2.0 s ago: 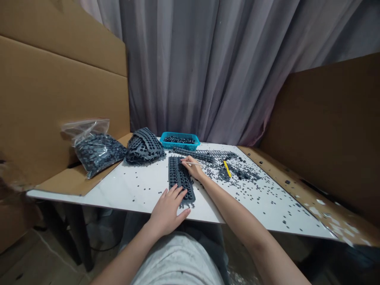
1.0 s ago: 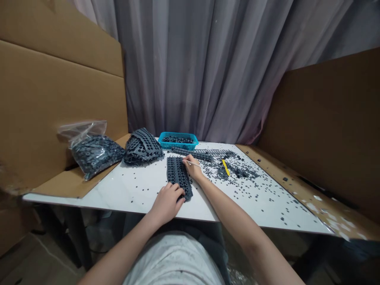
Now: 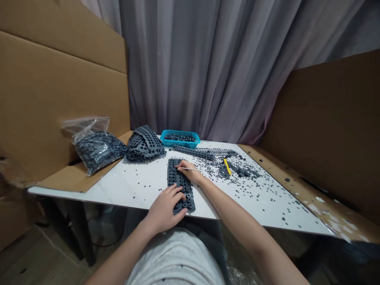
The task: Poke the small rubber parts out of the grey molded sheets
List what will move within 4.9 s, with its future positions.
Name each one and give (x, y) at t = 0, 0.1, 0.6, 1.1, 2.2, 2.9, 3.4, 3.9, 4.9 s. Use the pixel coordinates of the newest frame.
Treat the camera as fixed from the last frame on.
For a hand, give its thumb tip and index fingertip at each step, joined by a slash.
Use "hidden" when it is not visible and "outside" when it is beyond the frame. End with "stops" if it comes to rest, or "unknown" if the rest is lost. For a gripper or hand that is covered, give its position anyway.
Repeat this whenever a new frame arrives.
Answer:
thin pale poking stick: (187, 169) (189, 170) (198, 162) (197, 162) (194, 165) (204, 159) (195, 162) (197, 166) (195, 163)
left hand: (184, 209)/(185, 202) (185, 209)/(185, 202) (175, 169)/(175, 170) (176, 155)/(175, 155) (176, 156)/(177, 154) (180, 156)/(181, 155) (178, 155)/(179, 154) stops
right hand: (178, 168)/(179, 169) (178, 168)/(179, 169) (190, 157)/(190, 159) (187, 158)/(188, 161) (183, 162)/(182, 162) (195, 152)/(194, 154) (186, 159)/(185, 160) stops

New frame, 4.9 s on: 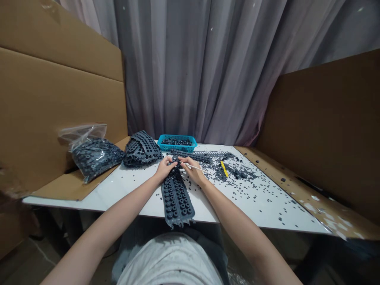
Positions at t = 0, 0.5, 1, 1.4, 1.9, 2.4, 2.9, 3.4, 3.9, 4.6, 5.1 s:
thin pale poking stick: (192, 166) (195, 174) (192, 167) (194, 170) (200, 168) (202, 163) (194, 168) (191, 168) (192, 177) (191, 168) (189, 168)
right hand: (182, 163)/(181, 164) (180, 167)/(179, 167) (182, 164)/(181, 165) (182, 162)/(181, 164) (190, 158)/(189, 160) (193, 155)/(192, 158) (182, 163)/(180, 162) (180, 164)/(179, 163) (179, 165)/(177, 166) stops

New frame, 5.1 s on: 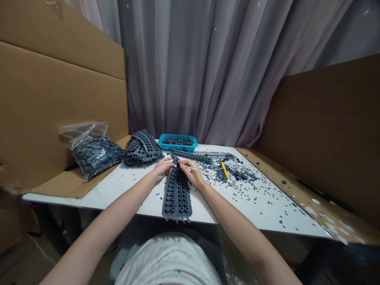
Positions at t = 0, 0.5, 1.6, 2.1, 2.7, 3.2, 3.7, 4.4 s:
thin pale poking stick: (190, 168) (191, 172) (187, 169) (191, 174) (198, 169) (186, 175) (186, 179) (187, 187)
right hand: (181, 165)/(180, 166) (179, 168)/(178, 167) (179, 168)/(178, 169) (178, 170)/(176, 169) (188, 160)/(187, 160) (175, 175)/(176, 177) (174, 181)/(174, 182) (173, 188)/(172, 188)

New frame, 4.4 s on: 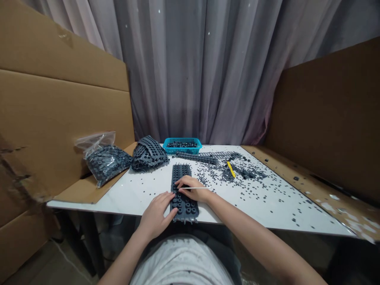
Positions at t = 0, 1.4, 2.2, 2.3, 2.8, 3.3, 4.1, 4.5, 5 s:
thin pale poking stick: (193, 188) (188, 181) (188, 177) (188, 177) (190, 178) (204, 169) (195, 187) (196, 191) (194, 187)
left hand: (174, 208)/(175, 196) (175, 209)/(176, 199) (176, 209)/(176, 199) (176, 209)/(176, 198) (176, 208)/(176, 198) (175, 209)/(176, 197) (174, 209)/(175, 204) stops
right hand: (179, 190)/(178, 190) (178, 181)/(177, 181) (177, 178)/(179, 180) (178, 178)/(179, 180) (179, 177)/(179, 178) (195, 164)/(194, 167) (179, 191)/(180, 192) (180, 191)/(178, 191) (179, 193)/(180, 195)

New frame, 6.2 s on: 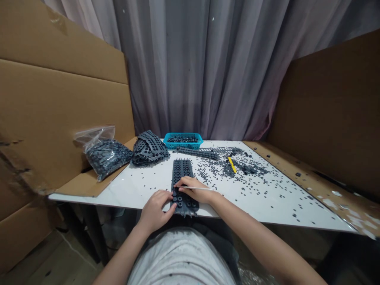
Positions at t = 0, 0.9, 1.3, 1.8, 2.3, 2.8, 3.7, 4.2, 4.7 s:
thin pale poking stick: (197, 188) (207, 173) (200, 196) (201, 196) (203, 206) (201, 199) (202, 206) (202, 210) (202, 194)
left hand: (174, 203)/(174, 201) (172, 203)/(172, 201) (173, 206)/(172, 205) (171, 207)/(172, 208) (172, 206)/(172, 203) stops
right hand: (178, 188)/(176, 189) (190, 170)/(190, 172) (182, 200)/(181, 200) (183, 205)/(181, 206) (182, 208)/(178, 207) (183, 206)/(181, 207) (180, 206)/(177, 206) (179, 204)/(174, 205) (183, 198)/(180, 198)

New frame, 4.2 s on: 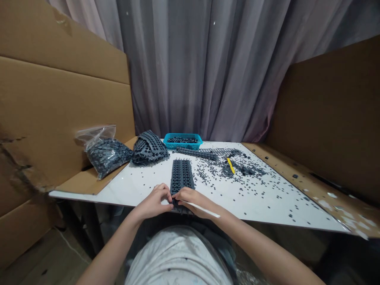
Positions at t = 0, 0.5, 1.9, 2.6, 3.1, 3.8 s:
thin pale poking stick: (201, 208) (201, 193) (200, 208) (205, 188) (199, 198) (200, 202)
left hand: (171, 206)/(170, 204) (172, 205)/(170, 204) (171, 203)/(171, 207) (171, 205)/(171, 201) (171, 203)/(171, 206) (158, 189)/(157, 196)
right hand: (179, 203)/(173, 203) (182, 196)/(179, 197) (178, 203)/(174, 206) (188, 183)/(188, 184) (179, 201)/(179, 201) (179, 203)/(178, 202)

